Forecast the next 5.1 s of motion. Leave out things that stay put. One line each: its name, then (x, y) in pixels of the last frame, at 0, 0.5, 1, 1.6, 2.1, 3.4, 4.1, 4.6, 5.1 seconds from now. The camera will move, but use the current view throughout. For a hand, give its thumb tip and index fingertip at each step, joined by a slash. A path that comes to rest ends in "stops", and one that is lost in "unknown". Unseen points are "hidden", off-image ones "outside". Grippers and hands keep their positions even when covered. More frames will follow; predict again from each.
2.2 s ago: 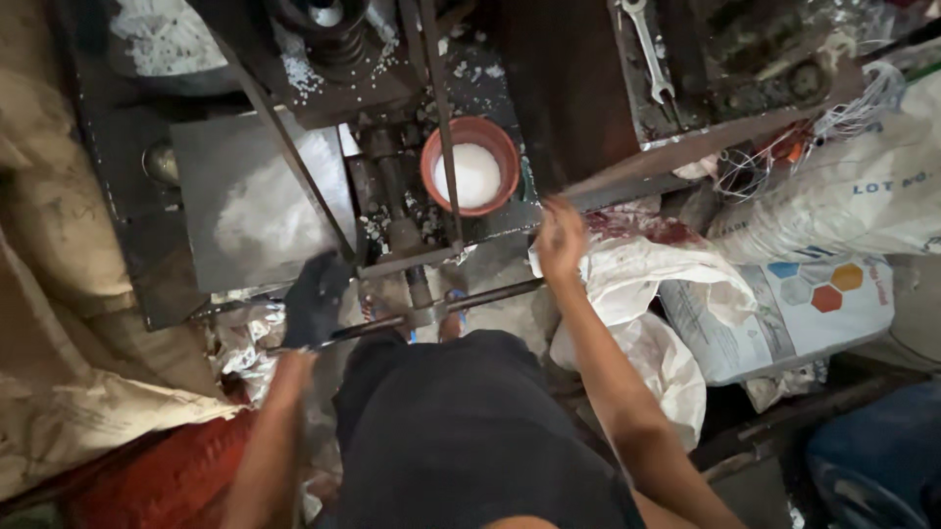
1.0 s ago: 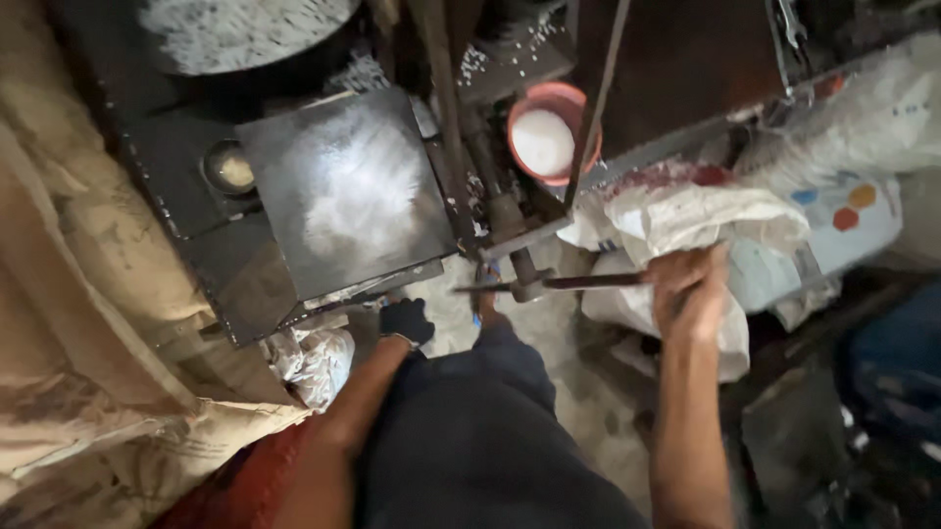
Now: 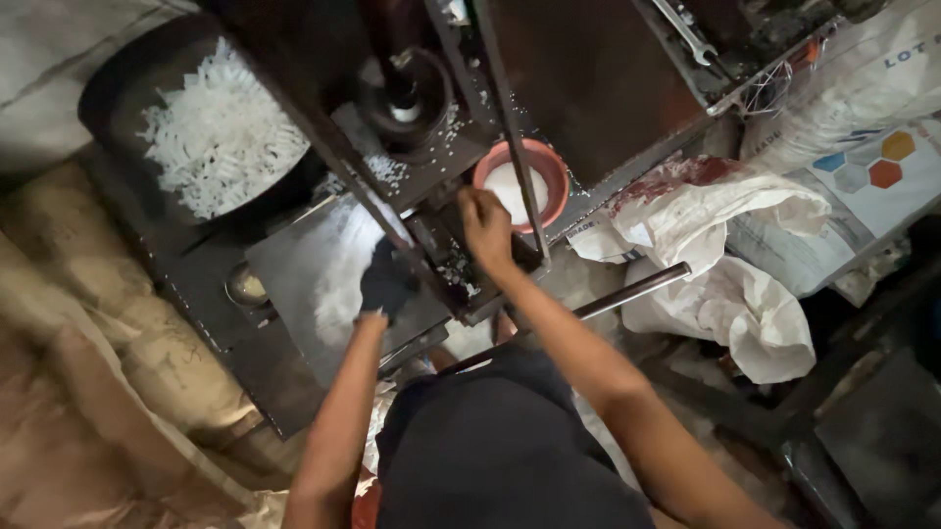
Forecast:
metal mold half with pins: hidden hidden (332, 290) (327, 316) (327, 316) (329, 336) (341, 312) (388, 307) (313, 335)
metal mold block: hidden hidden hidden (254, 385) (288, 396) hidden hidden hidden (291, 368)
left hand: (414, 261)/(402, 251) (396, 215)/(378, 203) (344, 306)/(303, 291) (328, 393)/(326, 382) (382, 352)/(359, 333) (353, 354)/(308, 310) (348, 346)/(317, 284) (401, 330)/(376, 280) (327, 345)/(302, 301)
right hand: (464, 202)/(466, 205) (454, 185)/(450, 190) (455, 269)/(450, 262) (330, 352)/(346, 288) (382, 363)/(380, 325) (468, 274)/(471, 266) (471, 271)/(476, 265) (472, 272)/(477, 266) (432, 325)/(432, 320)

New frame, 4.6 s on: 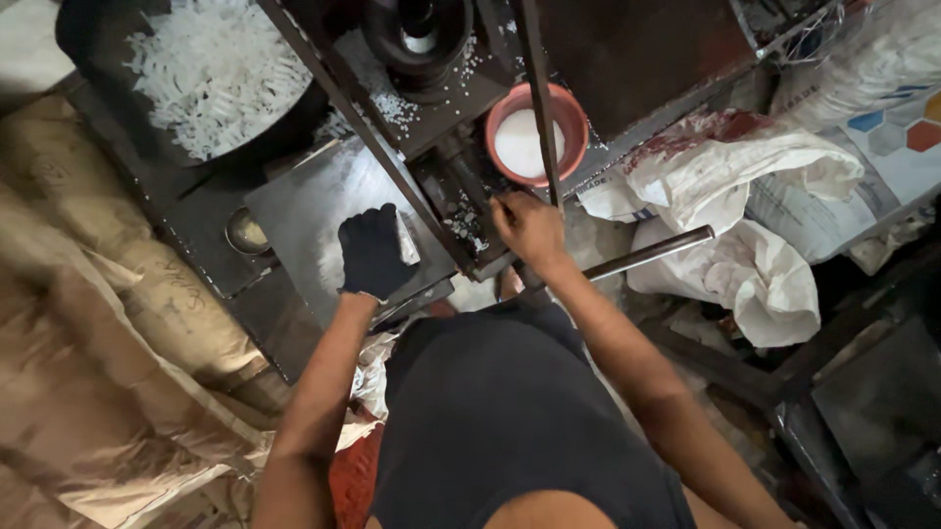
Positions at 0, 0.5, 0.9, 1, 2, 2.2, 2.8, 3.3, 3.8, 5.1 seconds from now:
metal mold half with pins: (401, 240) (323, 264) (314, 234) (318, 236) (320, 240) (315, 241) (343, 247) (345, 263) (360, 261) (340, 363)
metal mold block: hidden (345, 262) (336, 249) (342, 251) (359, 241) stops
left hand: (415, 263)/(390, 209) (339, 273)/(313, 228) (318, 230)/(303, 220) (320, 231)/(304, 220) (321, 236)/(303, 223) (324, 246)/(290, 224) (350, 265)/(339, 243) (377, 282)/(323, 221) (381, 278)/(329, 238) (302, 364)/(314, 341)
right hand: (492, 203)/(498, 198) (451, 255)/(450, 250) (351, 251)/(361, 261) (360, 251)/(365, 260) (390, 229)/(384, 235) (313, 147)/(301, 146) (487, 215)/(487, 203) (494, 202)/(494, 191) (443, 245)/(438, 234) (266, 249)/(254, 208)

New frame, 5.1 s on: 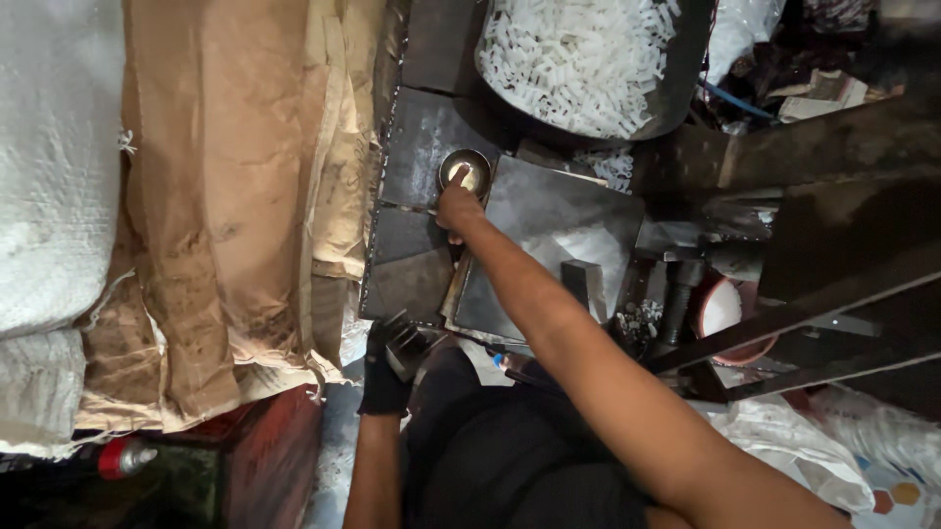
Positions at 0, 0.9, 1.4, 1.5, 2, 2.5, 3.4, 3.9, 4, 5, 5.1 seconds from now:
metal mold half with pins: (404, 350) (491, 336) (504, 348) (503, 345) (509, 341) (519, 299) (525, 298) (530, 308) (528, 308) (539, 299) (539, 299)
metal mold block: (584, 287) (584, 287) (584, 287) (584, 287) (584, 287) (589, 327) (566, 306) (568, 321) (571, 323) hidden hidden
left hand: (384, 328)/(405, 315) (490, 310)/(506, 321) (509, 330)/(517, 327) (512, 332)/(517, 329) (524, 335)/(526, 331) (532, 348)/(535, 278) (542, 359)/(532, 287) (532, 329)/(534, 303) (529, 332)/(530, 303) (616, 299)/(623, 287) (639, 288)/(643, 270)
right hand: (442, 210)/(463, 171) (527, 389)/(524, 331) (544, 391)/(534, 349) (548, 391)/(537, 351) (567, 393)/(553, 352) (588, 352)/(613, 300) (576, 318)/(567, 278) (577, 319)/(568, 283) (578, 334)/(578, 299) (630, 424)/(619, 399) (680, 416)/(677, 408)

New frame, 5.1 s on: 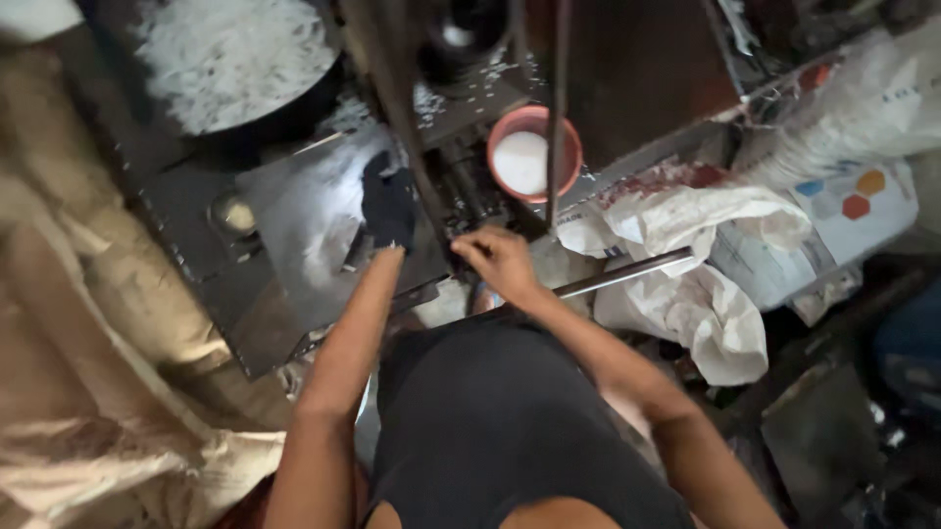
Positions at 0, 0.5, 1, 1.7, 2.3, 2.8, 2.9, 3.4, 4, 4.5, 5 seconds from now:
steel crossbar screw handle: (532, 300) (532, 300) (532, 300) (532, 300) (532, 300) (532, 300) (532, 300) (506, 301) (509, 312) (514, 326) (543, 305)
metal mold half with pins: (357, 247) (357, 247) (357, 247) (353, 213) (394, 139) (395, 143) stops
metal mold block: hidden hidden (380, 250) (364, 222) (410, 128) hidden hidden hidden hidden hidden hidden
left hand: (393, 175)/(387, 159) (410, 204)/(398, 191) (327, 291)/(303, 272) (367, 240)/(333, 210) (398, 161)/(367, 138) (418, 147)/(407, 130) (420, 144)/(409, 126) (347, 258)/(356, 253) (427, 355)/(435, 341) (389, 326)/(385, 312) (496, 312)/(494, 284)
right hand: (456, 246)/(459, 241) (477, 226)/(486, 235) (366, 264)/(389, 222) (468, 227)/(467, 221) (491, 199)/(498, 200) (482, 200)/(490, 212) (483, 196)/(492, 210) (556, 279)/(562, 263) (620, 264)/(585, 271) (654, 227)/(635, 238) (641, 208)/(627, 224)

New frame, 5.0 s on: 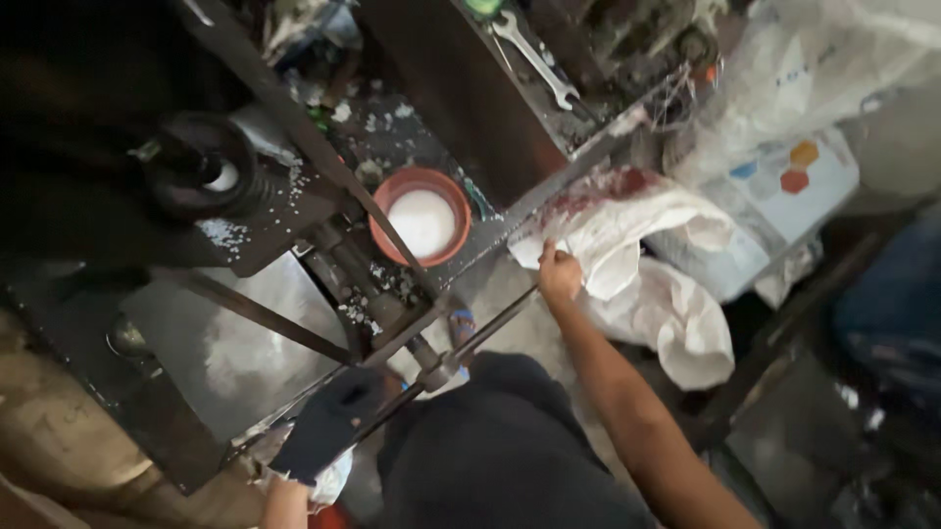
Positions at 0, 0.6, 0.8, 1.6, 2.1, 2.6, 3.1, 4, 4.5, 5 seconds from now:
steel crossbar screw handle: (438, 373) (405, 365) (405, 365) (405, 365) (405, 365) (405, 365) (405, 365) (405, 365) (405, 365) (412, 345)
left hand: (373, 398)/(374, 365) (518, 412)/(514, 374) (526, 396)/(523, 359) (300, 297)/(309, 290) (304, 297)/(314, 291) (307, 300)/(312, 287) (309, 298)/(317, 287) (307, 275)/(314, 270) (320, 355)/(316, 339) (338, 413)/(325, 413)
right hand: (550, 242)/(544, 257) outside unknown

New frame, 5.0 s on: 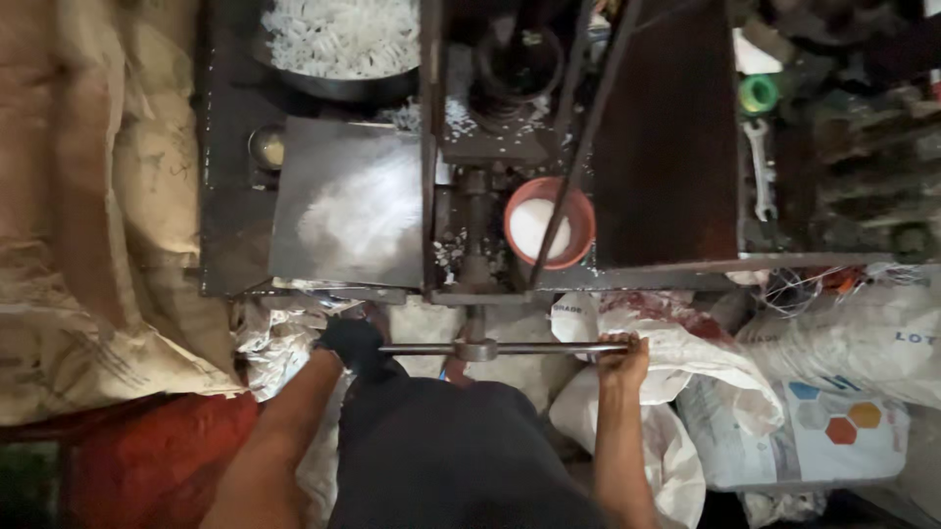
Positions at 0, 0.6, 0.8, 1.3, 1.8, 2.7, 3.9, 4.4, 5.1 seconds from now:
metal mold half with pins: (443, 170) hidden hidden hidden hidden (397, 187) (353, 197) (343, 195) (336, 201)
left hand: (377, 362)/(365, 354) (397, 350)/(387, 346) (406, 357)/(401, 349) (355, 267)/(363, 261) (431, 214)/(431, 206) (392, 216)/(363, 184) (355, 230)/(334, 192) (352, 230)/(333, 195) (346, 238)/(331, 213)
right hand: (640, 334)/(626, 328) (681, 355)/(655, 366) (558, 380)/(540, 395) (335, 333)/(348, 315) (516, 185)/(519, 186) (505, 185)/(497, 179) (518, 201)/(525, 189) (540, 199)/(536, 206) (297, 282)/(270, 256)

